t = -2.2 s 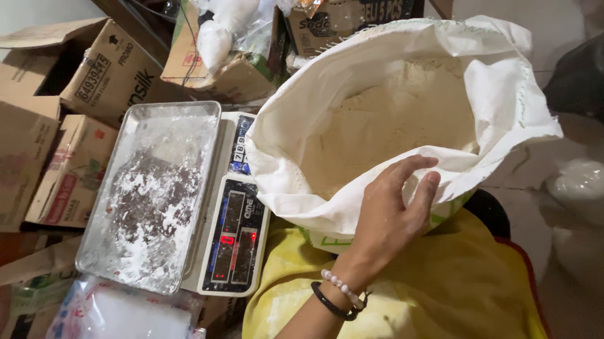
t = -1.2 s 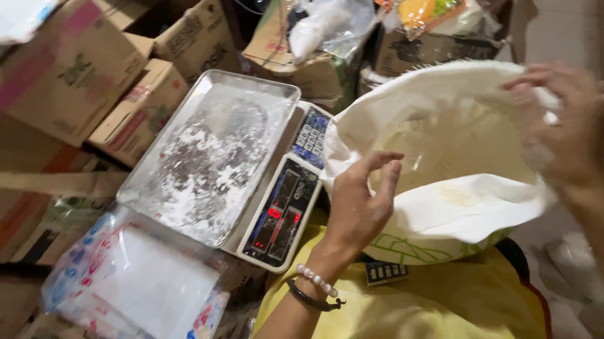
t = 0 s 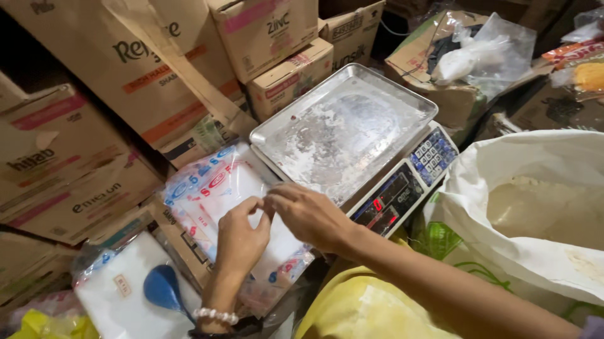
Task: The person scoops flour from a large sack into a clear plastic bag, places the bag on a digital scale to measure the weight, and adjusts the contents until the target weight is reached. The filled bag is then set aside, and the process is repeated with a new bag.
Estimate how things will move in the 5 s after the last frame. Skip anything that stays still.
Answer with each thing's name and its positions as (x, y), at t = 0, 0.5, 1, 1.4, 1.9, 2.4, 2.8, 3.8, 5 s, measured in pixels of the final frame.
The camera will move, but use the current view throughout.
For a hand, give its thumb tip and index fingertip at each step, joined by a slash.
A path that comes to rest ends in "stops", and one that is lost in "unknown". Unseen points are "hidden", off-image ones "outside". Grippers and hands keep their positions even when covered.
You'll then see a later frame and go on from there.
clear plastic bag: hidden hidden hidden (244, 216) (246, 216) (247, 215) (246, 216) (246, 224) (256, 229)
left hand: (269, 211)/(266, 206) (261, 273)/(246, 233) (261, 281)/(257, 245) (261, 266)/(261, 262) (262, 270)/(261, 252) (287, 254)/(260, 226) (279, 248)/(267, 229) (265, 252)/(261, 226) (268, 245)/(255, 224)
right hand: (276, 209)/(267, 200) (266, 263)/(255, 235) (273, 243)/(267, 239) (276, 262)/(270, 245) (281, 246)/(276, 244) (274, 250)/(285, 239) (266, 248)/(272, 242) (276, 258)/(274, 251) (264, 268)/(269, 255)

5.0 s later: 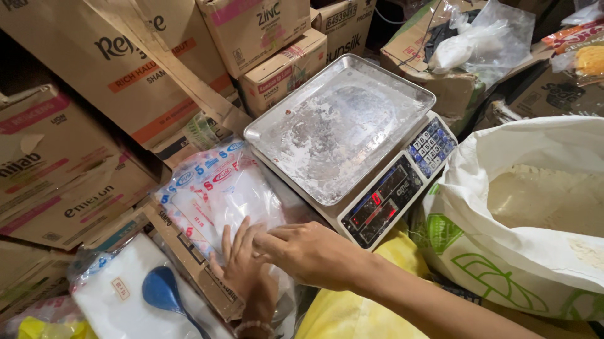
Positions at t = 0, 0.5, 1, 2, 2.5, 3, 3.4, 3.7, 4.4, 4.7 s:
clear plastic bag: (255, 226) (254, 230) (270, 260) (329, 217) (351, 200) (340, 201) (361, 196) (362, 198) (368, 175) (390, 194)
left hand: (268, 242)/(254, 221) (232, 229)/(232, 210) (224, 234)/(220, 218) (259, 206)/(264, 195) (292, 160)/(298, 161) (260, 154)/(268, 167) (264, 169)/(268, 181) (255, 176)/(259, 178) (315, 156)/(320, 167) (383, 158)/(377, 174)
right hand: (264, 266)/(270, 252) (266, 270)/(270, 255) (283, 214)/(285, 209) (375, 115)/(375, 124) (397, 116)/(400, 119) (462, 171)/(450, 168) (508, 134)/(493, 138) (500, 130)/(488, 135) (462, 100)/(462, 91) (421, 134)/(417, 134)

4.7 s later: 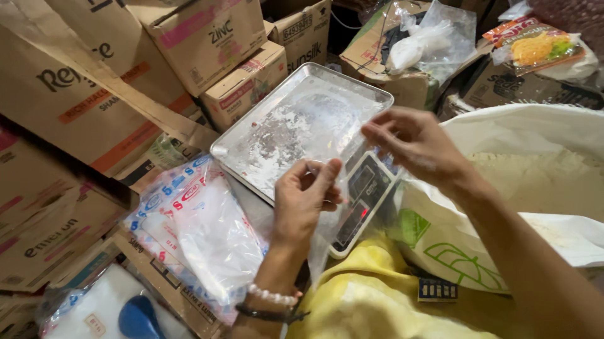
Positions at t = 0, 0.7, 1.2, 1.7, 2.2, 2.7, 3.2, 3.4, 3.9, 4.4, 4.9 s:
clear plastic bag: (347, 198) (356, 211) (367, 197) (371, 189) (383, 184) (385, 181) (383, 164) (386, 166) (393, 172) (398, 179) (408, 172)
left hand: (333, 164)/(331, 180) (374, 163)/(353, 185) (340, 154)/(330, 166) (313, 155)/(322, 160) (341, 164)/(345, 175) (318, 143)/(339, 132) (321, 140)/(348, 112) (321, 154)/(343, 131) (332, 138)/(361, 119) (357, 134)/(388, 141) (390, 160)/(403, 118)
right hand: (370, 136)/(368, 136) (370, 184)/(363, 182) (381, 179)/(391, 168) (393, 156)/(385, 163) (422, 145)/(421, 149) (418, 152)/(427, 154) (428, 138)/(409, 129) (436, 146)/(415, 126) (456, 127)/(442, 121) (405, 181)/(401, 139) (405, 172)/(402, 125)

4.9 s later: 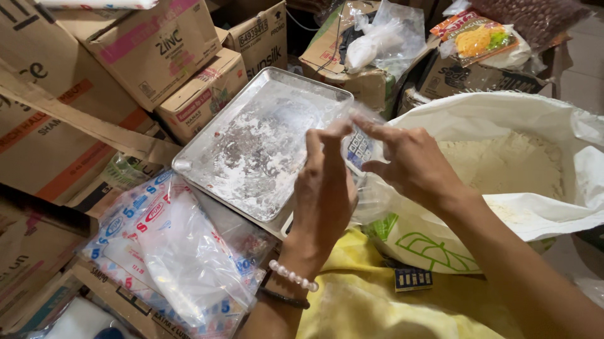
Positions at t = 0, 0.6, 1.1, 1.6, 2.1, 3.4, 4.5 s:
clear plastic bag: (366, 169) (375, 169) (390, 170) (398, 166) (404, 163) (430, 167) (452, 172)
left hand: (347, 160)/(353, 118) (332, 165)/(338, 123) (347, 165)/(358, 128) (358, 162)/(365, 121) (359, 161)/(367, 123) (396, 160)/(406, 126) (421, 165)/(433, 130)
right hand: (365, 169)/(357, 122) (391, 179)/(371, 116) (443, 215)/(443, 185) (442, 181)/(450, 141) (450, 179)/(445, 135) (462, 191)/(457, 141) (460, 181)/(474, 175)

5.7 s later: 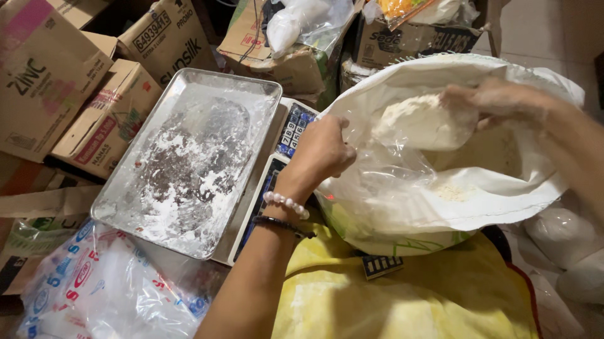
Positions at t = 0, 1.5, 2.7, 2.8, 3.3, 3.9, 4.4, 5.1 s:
clear plastic bag: (382, 179) (371, 173) (350, 183) (351, 183) (351, 188) (347, 189) (345, 191) (330, 201)
translucent plastic scoop: (427, 122) (388, 103) (397, 107) (402, 105) (408, 106) (417, 136) (411, 133) (407, 145)
left hand: (340, 149)/(343, 124) (357, 148)/(359, 127) (328, 169)/(326, 127) (327, 170)/(325, 128) (327, 168)/(331, 126) (325, 170)/(327, 126) (323, 168)/(324, 126) (296, 175)/(293, 128)
right hand: (452, 93)/(447, 109) (360, 148)/(406, 91) (366, 145)/(422, 70) (369, 139)/(429, 65) (389, 142)/(454, 69) (407, 141)/(451, 97) (383, 167)/(381, 168) (365, 150)/(365, 153)

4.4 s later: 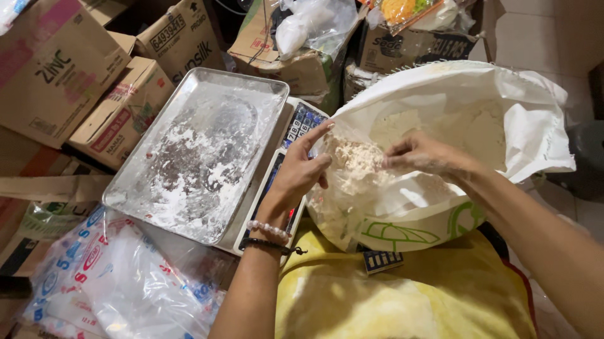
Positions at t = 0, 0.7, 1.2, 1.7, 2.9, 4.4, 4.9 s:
clear plastic bag: (347, 184) (333, 190) (333, 186) (336, 183) (332, 180) (337, 188) (336, 194)
translucent plastic scoop: (411, 130) (406, 144) (404, 152) (403, 136) (397, 161) (417, 137) (395, 118)
left hand: (328, 159)/(329, 120) (303, 163)/(301, 121) (300, 165)/(298, 122) (304, 165)/(304, 121) (307, 165)/(307, 122) (315, 166)/(312, 125) (319, 163)/(317, 126)
right hand: (384, 162)/(382, 163) (367, 143)/(367, 147) (401, 171)/(415, 141) (392, 142)/(429, 100) (387, 167)/(407, 154) (442, 108)/(437, 122) (430, 84)/(427, 98)

